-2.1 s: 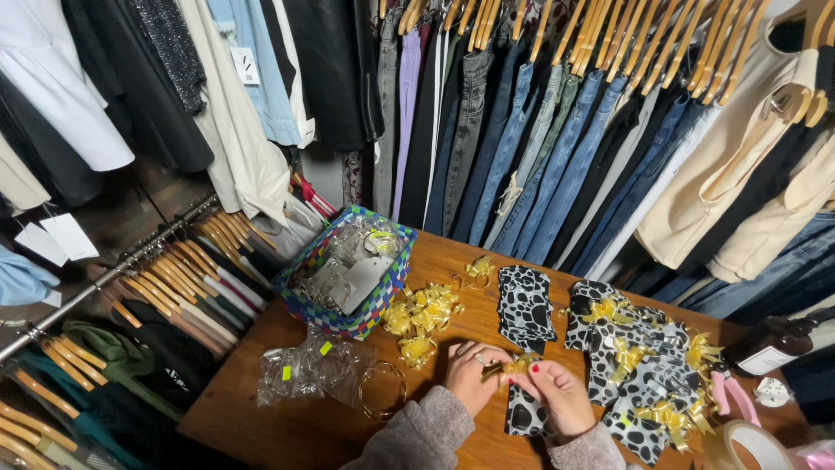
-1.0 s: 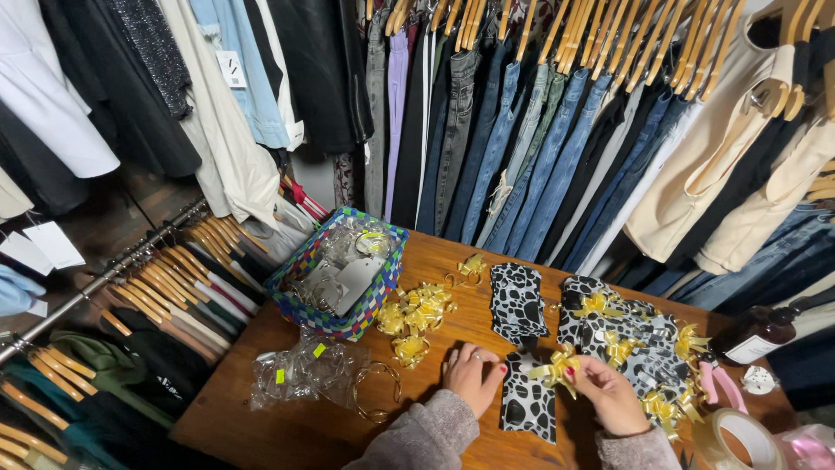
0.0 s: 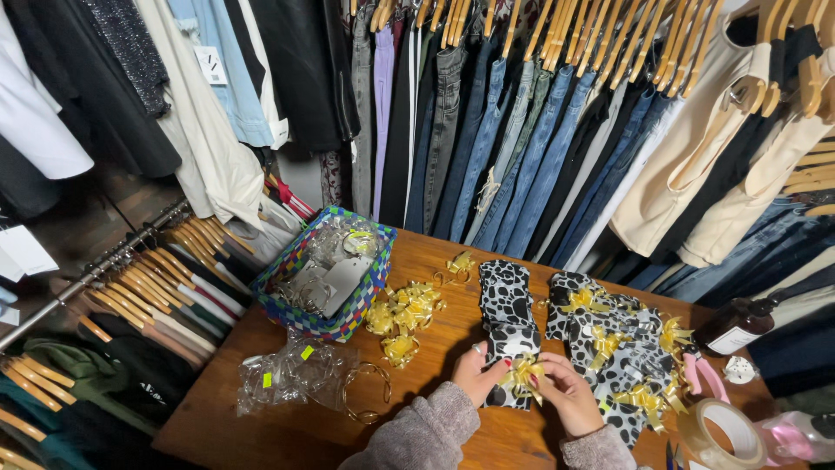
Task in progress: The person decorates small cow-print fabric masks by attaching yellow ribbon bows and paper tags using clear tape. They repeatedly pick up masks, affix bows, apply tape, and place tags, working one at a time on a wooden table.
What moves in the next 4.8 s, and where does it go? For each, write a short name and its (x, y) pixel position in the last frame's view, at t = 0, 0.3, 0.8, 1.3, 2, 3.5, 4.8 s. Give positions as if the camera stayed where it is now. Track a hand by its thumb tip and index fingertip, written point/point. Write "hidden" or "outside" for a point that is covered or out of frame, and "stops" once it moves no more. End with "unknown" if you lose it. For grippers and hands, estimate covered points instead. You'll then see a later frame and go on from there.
yellow ribbon bow: (523, 373) (520, 375) (526, 388) (558, 415) (697, 327) (698, 357) (698, 357)
cow-print pouch: (511, 367) (511, 374) (517, 378) (551, 401) (689, 324) (681, 362) (681, 362)
white earring card: (343, 281) (343, 281) (343, 281) (343, 281) (343, 281) (343, 281) (352, 241)
left hand: (510, 360)/(513, 351) (509, 366)/(497, 342) (514, 379)/(520, 360) (559, 405)/(556, 399) (689, 317)/(700, 282) (508, 387)/(503, 383) unknown
right hand: (532, 382)/(526, 372) (528, 383)/(526, 375) (534, 386)/(561, 374) (562, 410)/(570, 420) outside (511, 380)/(502, 375) (363, 221)/(369, 220)

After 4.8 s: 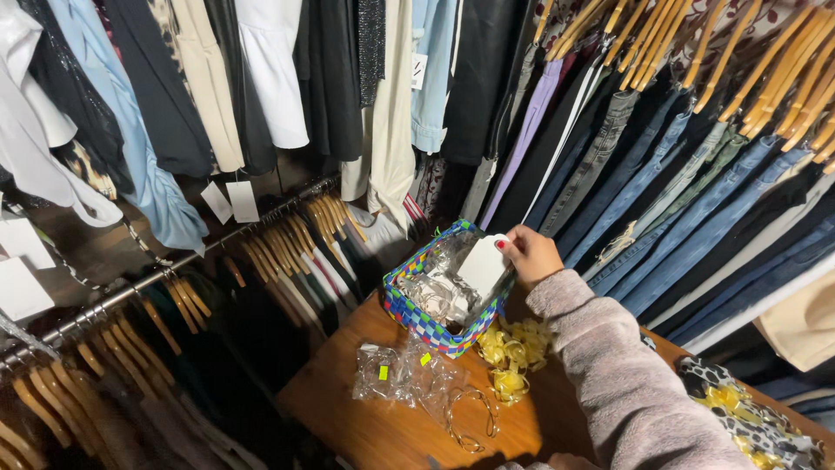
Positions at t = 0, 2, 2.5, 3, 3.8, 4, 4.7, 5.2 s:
kraft card with hoop earrings: hidden (469, 301) (480, 290) (585, 309) outside outside outside outside
white earring card: (484, 264) (429, 293) stops
right hand: (496, 246)/(502, 246) (465, 265)/(472, 255) (477, 282)/(477, 282) (606, 291)/(602, 291) (617, 469)/(623, 443) outside/(621, 440) outside outside

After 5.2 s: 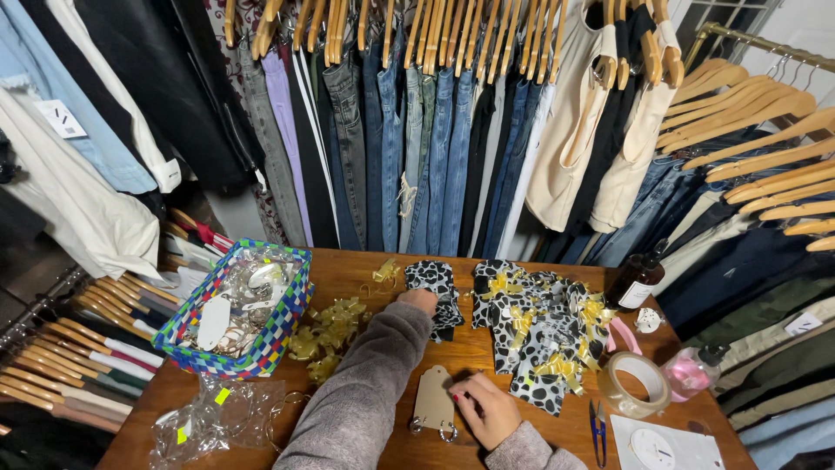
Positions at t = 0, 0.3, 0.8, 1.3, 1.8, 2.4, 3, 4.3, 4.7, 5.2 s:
cow-print pouch: (433, 287) (431, 294) (426, 291) (358, 277) (404, 406) (393, 416) (393, 416) (372, 436) (423, 378) (418, 405)
stack of cow-print pouches: (437, 296) (437, 296) (437, 296) (428, 294) (431, 299) (429, 302) (427, 301) (421, 314) stops
left hand: (427, 310)/(425, 312) (417, 274)/(414, 272) (399, 277)/(398, 272) (338, 295)/(335, 290) (375, 378)/(356, 359) (405, 312)/(399, 305) (404, 292)/(392, 286) (407, 263)/(410, 255) (419, 372)/(398, 316) (416, 389)/(412, 363)
right hand: (458, 394)/(453, 393) (461, 389)/(454, 386) (453, 329)/(444, 311) (421, 334)/(426, 311) (446, 319)/(441, 315) (455, 290)/(459, 286) (441, 330)/(436, 327) outside/(380, 460) (426, 367)/(421, 368) (444, 389)/(433, 379)

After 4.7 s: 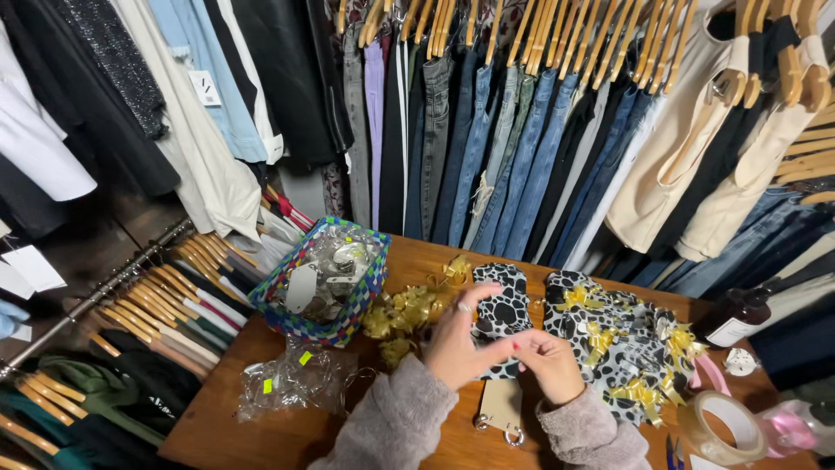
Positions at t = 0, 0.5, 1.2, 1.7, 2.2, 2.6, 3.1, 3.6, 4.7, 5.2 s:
kraft card with hoop earrings: (501, 403) (501, 403) (501, 403) (501, 403) (501, 403) (501, 403) (501, 403) (501, 403) (498, 396) (519, 361)
cow-print pouch: (502, 358) (490, 384) (482, 350) (479, 342) (486, 344) (486, 338) (473, 342) (483, 354) (470, 339) (469, 337)
left hand: (518, 346)/(500, 291) (495, 367)/(492, 343) (493, 357)/(480, 368) (473, 355)/(467, 364) (475, 354)/(477, 343) (479, 367)/(480, 344) (458, 363)/(464, 334) (468, 369)/(472, 337) (481, 367)/(467, 311) (480, 362)/(461, 310)
right hand: (509, 348)/(504, 347) (519, 373)/(508, 362) (493, 362)/(489, 354) (499, 366)/(497, 356) (493, 366)/(507, 343) (509, 367)/(513, 364) (474, 383)/(464, 366) (490, 375)/(494, 376) (493, 409)/(496, 361) (550, 361)/(546, 360)

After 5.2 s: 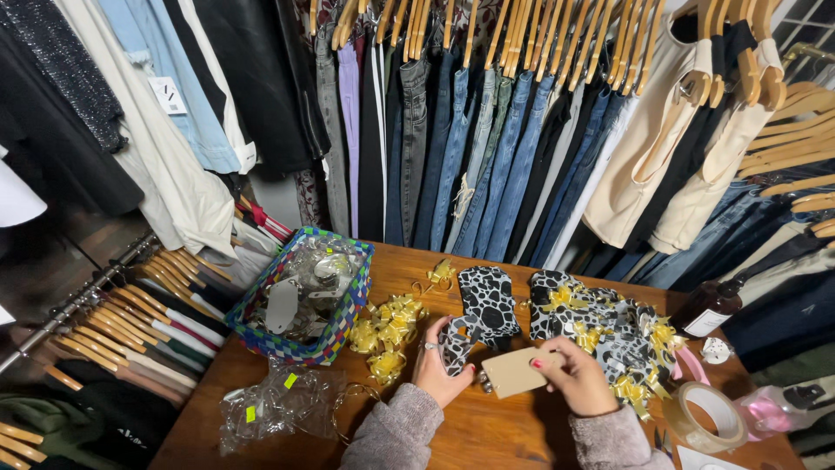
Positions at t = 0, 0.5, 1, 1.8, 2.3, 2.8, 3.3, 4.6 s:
kraft card with hoop earrings: (515, 372) (500, 334) (495, 359) (487, 349) (485, 356) (487, 360) (483, 350) (486, 347)
cow-print pouch: (458, 345) (461, 345) (467, 352) (482, 372) (471, 405) (471, 415) (481, 411) (500, 400)
left hand: (471, 371)/(449, 318) (473, 367)/(453, 319) (474, 375)/(456, 323) (490, 376)/(478, 327) (485, 375)/(485, 371) (478, 372)/(479, 374) (478, 369)/(488, 342) (489, 377)/(475, 365)
right hand: (540, 365)/(536, 363) (533, 337)/(532, 322) (522, 351)/(522, 334) (508, 330)/(511, 322) (500, 342)/(501, 332) (499, 347)/(493, 337) (518, 359)/(518, 340) (515, 370)/(512, 370)

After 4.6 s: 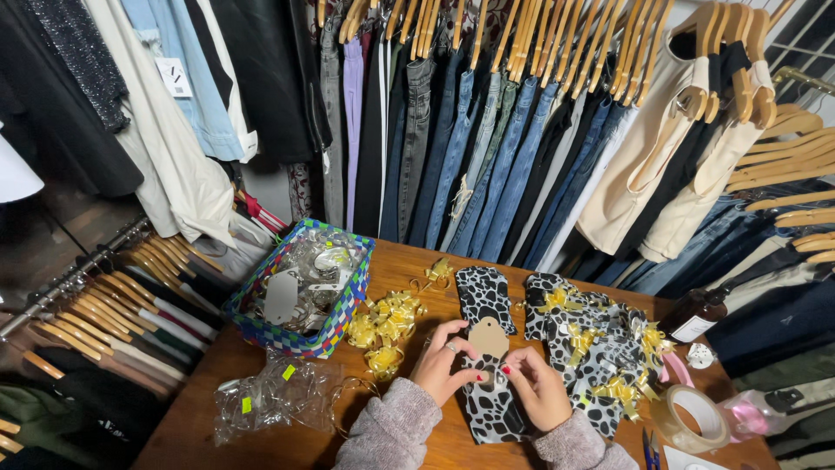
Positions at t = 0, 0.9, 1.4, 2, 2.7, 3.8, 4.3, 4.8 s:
kraft card with hoop earrings: (488, 343) (484, 354) (496, 362) hidden hidden hidden hidden hidden
left hand: (483, 376)/(470, 363) (481, 378)/(475, 373) (491, 379)/(481, 369) (476, 351)/(465, 329) (485, 365)/(495, 364) (462, 356)/(460, 342) (466, 372)/(473, 359) (505, 455)/(516, 412)
right hand: (508, 369)/(506, 369) (501, 376)/(499, 370) (519, 386)/(519, 386) (504, 377)/(505, 370) (513, 373)/(515, 370) (511, 399)/(519, 368) (639, 466)/(640, 459) (697, 457)/(686, 432)

